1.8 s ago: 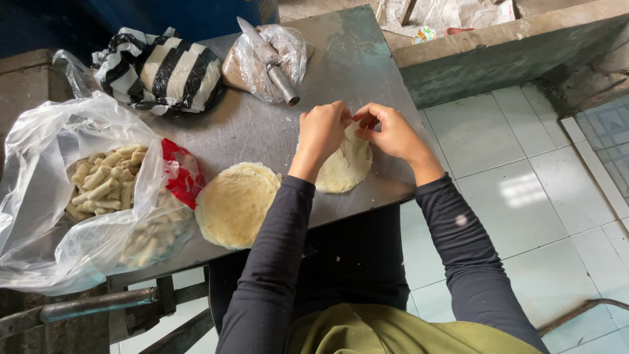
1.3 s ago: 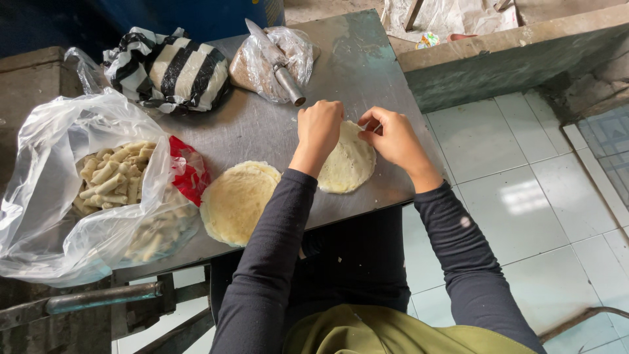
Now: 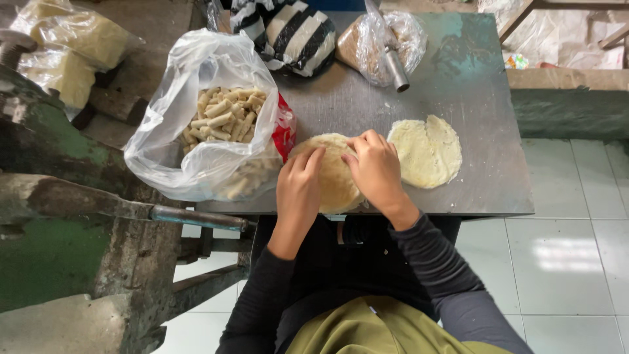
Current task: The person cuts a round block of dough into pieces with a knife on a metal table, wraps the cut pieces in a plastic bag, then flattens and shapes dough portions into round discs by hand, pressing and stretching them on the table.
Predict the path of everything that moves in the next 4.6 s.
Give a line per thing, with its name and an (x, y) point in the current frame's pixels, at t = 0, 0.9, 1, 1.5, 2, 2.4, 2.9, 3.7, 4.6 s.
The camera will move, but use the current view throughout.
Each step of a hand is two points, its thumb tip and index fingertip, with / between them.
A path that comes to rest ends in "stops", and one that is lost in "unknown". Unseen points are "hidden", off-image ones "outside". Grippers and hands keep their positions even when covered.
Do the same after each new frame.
thin round dough sheet: (330, 172) (321, 163) (321, 163) (321, 173) (303, 204) (318, 195) (386, 174) (364, 171) (369, 177)
left hand: (315, 172)/(322, 152) (314, 155)/(307, 142) (312, 154)/(304, 143) (311, 158)/(304, 145) (284, 203)/(284, 189) (294, 195)/(288, 176) (382, 203)/(376, 176) (363, 185)/(361, 160) (365, 180)/(371, 173)
right hand: (344, 158)/(348, 147) (330, 154)/(329, 148) (325, 162)/(329, 147) (326, 170)/(319, 165) (359, 127)/(327, 134) (367, 177)/(351, 153) (404, 157)/(397, 152) (371, 202)/(378, 182) (376, 183)/(380, 176)

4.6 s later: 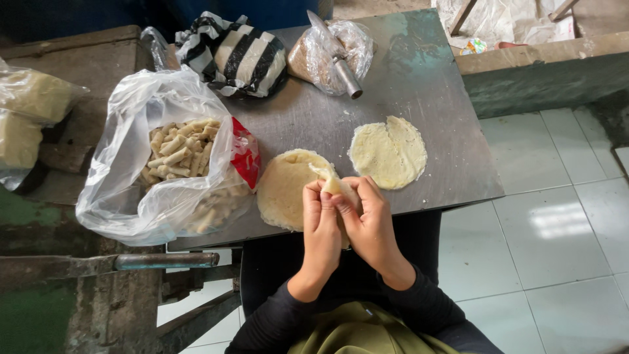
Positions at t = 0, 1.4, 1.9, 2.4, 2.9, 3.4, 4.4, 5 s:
thin round dough sheet: (339, 195) (409, 145) (380, 152) stops
thin round dough sheet: (332, 192) (279, 189) (275, 190) (292, 188) (293, 188) (305, 191) (340, 187) (336, 185)
left hand: (329, 195)/(334, 188) (239, 193)/(256, 174) (240, 193)/(254, 173) (260, 189)/(277, 172) (263, 190)/(279, 173) (274, 191)/(291, 174) (351, 207)/(338, 182) (351, 211)/(336, 183)
right hand: (338, 197)/(342, 189) (437, 108)/(427, 115) (378, 113)/(377, 118) (383, 129)/(391, 117) (386, 187)/(387, 176) (382, 183)/(385, 181) (355, 209)/(355, 203) (356, 203)/(351, 198)

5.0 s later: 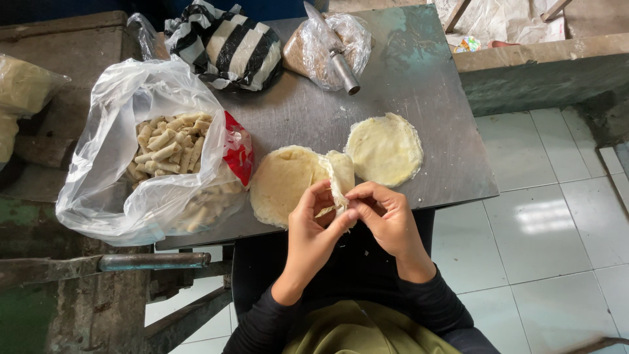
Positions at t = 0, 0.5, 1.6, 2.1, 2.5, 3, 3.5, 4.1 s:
thin round dough sheet: (341, 181) (358, 194) (376, 145) (384, 145) (389, 140) stops
thin round dough sheet: (334, 184) (338, 203) (265, 193) (282, 191) (288, 192) (295, 196) (334, 192) (342, 181)
left hand: (349, 211)/(334, 182) (317, 191)/(337, 184) (241, 185)/(254, 166) (261, 179)/(271, 164) (270, 181)/(282, 165) (278, 185)/(291, 168) (324, 189)/(330, 168) (362, 213)/(350, 188)
right hand: (354, 203)/(349, 198) (372, 180)/(352, 169) (385, 110)/(383, 114) (389, 121)/(400, 117) (397, 176)/(393, 166) (400, 172)/(398, 171) (388, 184)/(383, 171) (362, 204)/(359, 204)

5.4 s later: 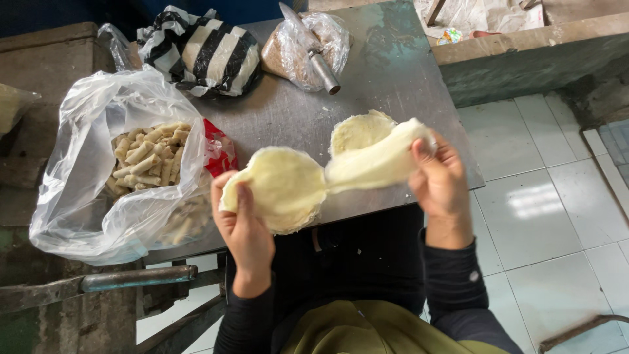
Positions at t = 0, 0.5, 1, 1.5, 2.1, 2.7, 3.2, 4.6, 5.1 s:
thin round dough sheet: (383, 159) (398, 169) (389, 145) (376, 151) (364, 150) stops
thin round dough sheet: hidden hidden hidden hidden (293, 179) (278, 181) (303, 184) (331, 199) (327, 216)
thin round dough sheet: (275, 187) (279, 179) (279, 179) (279, 179) (289, 179) (279, 180) (303, 183) (326, 200) (323, 214)
left hand: (246, 185)/(247, 177) (387, 176)/(387, 112) (371, 126)/(370, 116) (351, 125)/(348, 124) (291, 160)/(285, 142) (289, 216)/(277, 181) (311, 214)/(305, 186) (329, 213)/(316, 191) (303, 199)/(310, 202)
right hand: (420, 145)/(410, 140) (410, 139)/(407, 136) (415, 118)/(410, 115) (384, 124)/(390, 119) (302, 192)/(298, 173) (304, 222)/(289, 206) (325, 208)/(322, 200) (338, 212)/(340, 196) (333, 214)/(336, 202)

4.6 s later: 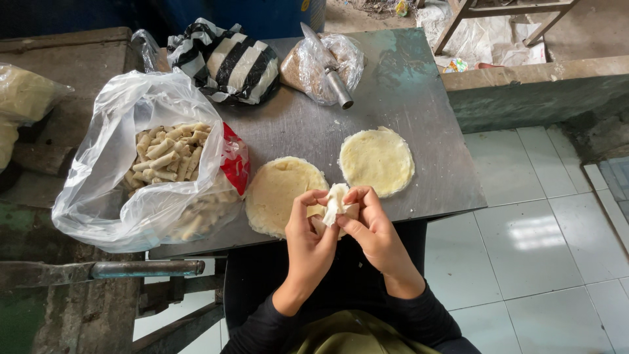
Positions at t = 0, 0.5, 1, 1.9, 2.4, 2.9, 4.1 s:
thin round dough sheet: (339, 205) (334, 222) (339, 215) (350, 208) (365, 201) (402, 169) (385, 154)
thin round dough sheet: (333, 206) (329, 221) (330, 215) (327, 207) (318, 203) (272, 195) (271, 191)
left hand: (336, 219)/(325, 196) (312, 203)/(318, 206) (305, 202)/(312, 198) (320, 195)/(316, 195) (300, 186)/(303, 188) (242, 170)/(242, 174) (360, 177)/(368, 178)
right hand: (345, 217)/(348, 203) (339, 220)/(343, 208) (364, 189)/(358, 188) (371, 187)/(360, 187) (377, 181)/(370, 182) (428, 148)/(419, 147) (410, 178)/(398, 177)

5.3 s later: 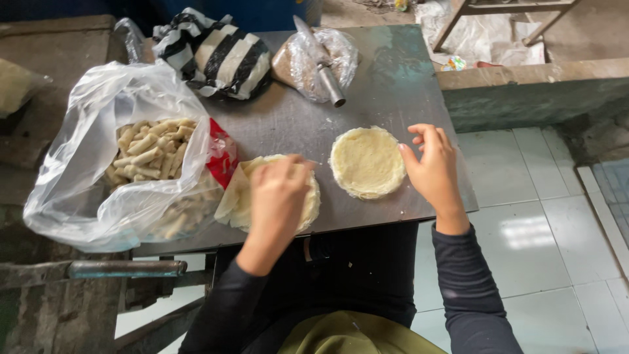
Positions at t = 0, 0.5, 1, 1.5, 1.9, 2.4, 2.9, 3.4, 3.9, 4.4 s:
thin round dough sheet: (254, 192) (268, 193) (288, 193) (379, 124) (372, 164) (367, 165) (362, 159) stops
thin round dough sheet: hidden hidden hidden (274, 195) (274, 195) (274, 195) (269, 191) (261, 194) (263, 192) (270, 191)
left hand: (305, 188)/(307, 170) (238, 185)/(234, 180) (278, 171)/(278, 170) (366, 124)/(369, 116) (356, 142)/(355, 137) (344, 146)/(339, 131) (297, 226)/(292, 214) (271, 229)/(261, 218) (291, 207)/(281, 200) (279, 195)/(279, 196)
right hand: (400, 147)/(409, 131) (346, 179)/(349, 160) (332, 199)/(335, 161) (415, 128)/(410, 127) (396, 135)/(396, 138) (385, 142)/(392, 131) (309, 211)/(298, 204) (290, 192)/(287, 191) (291, 199)/(287, 194) (297, 207)/(288, 201)

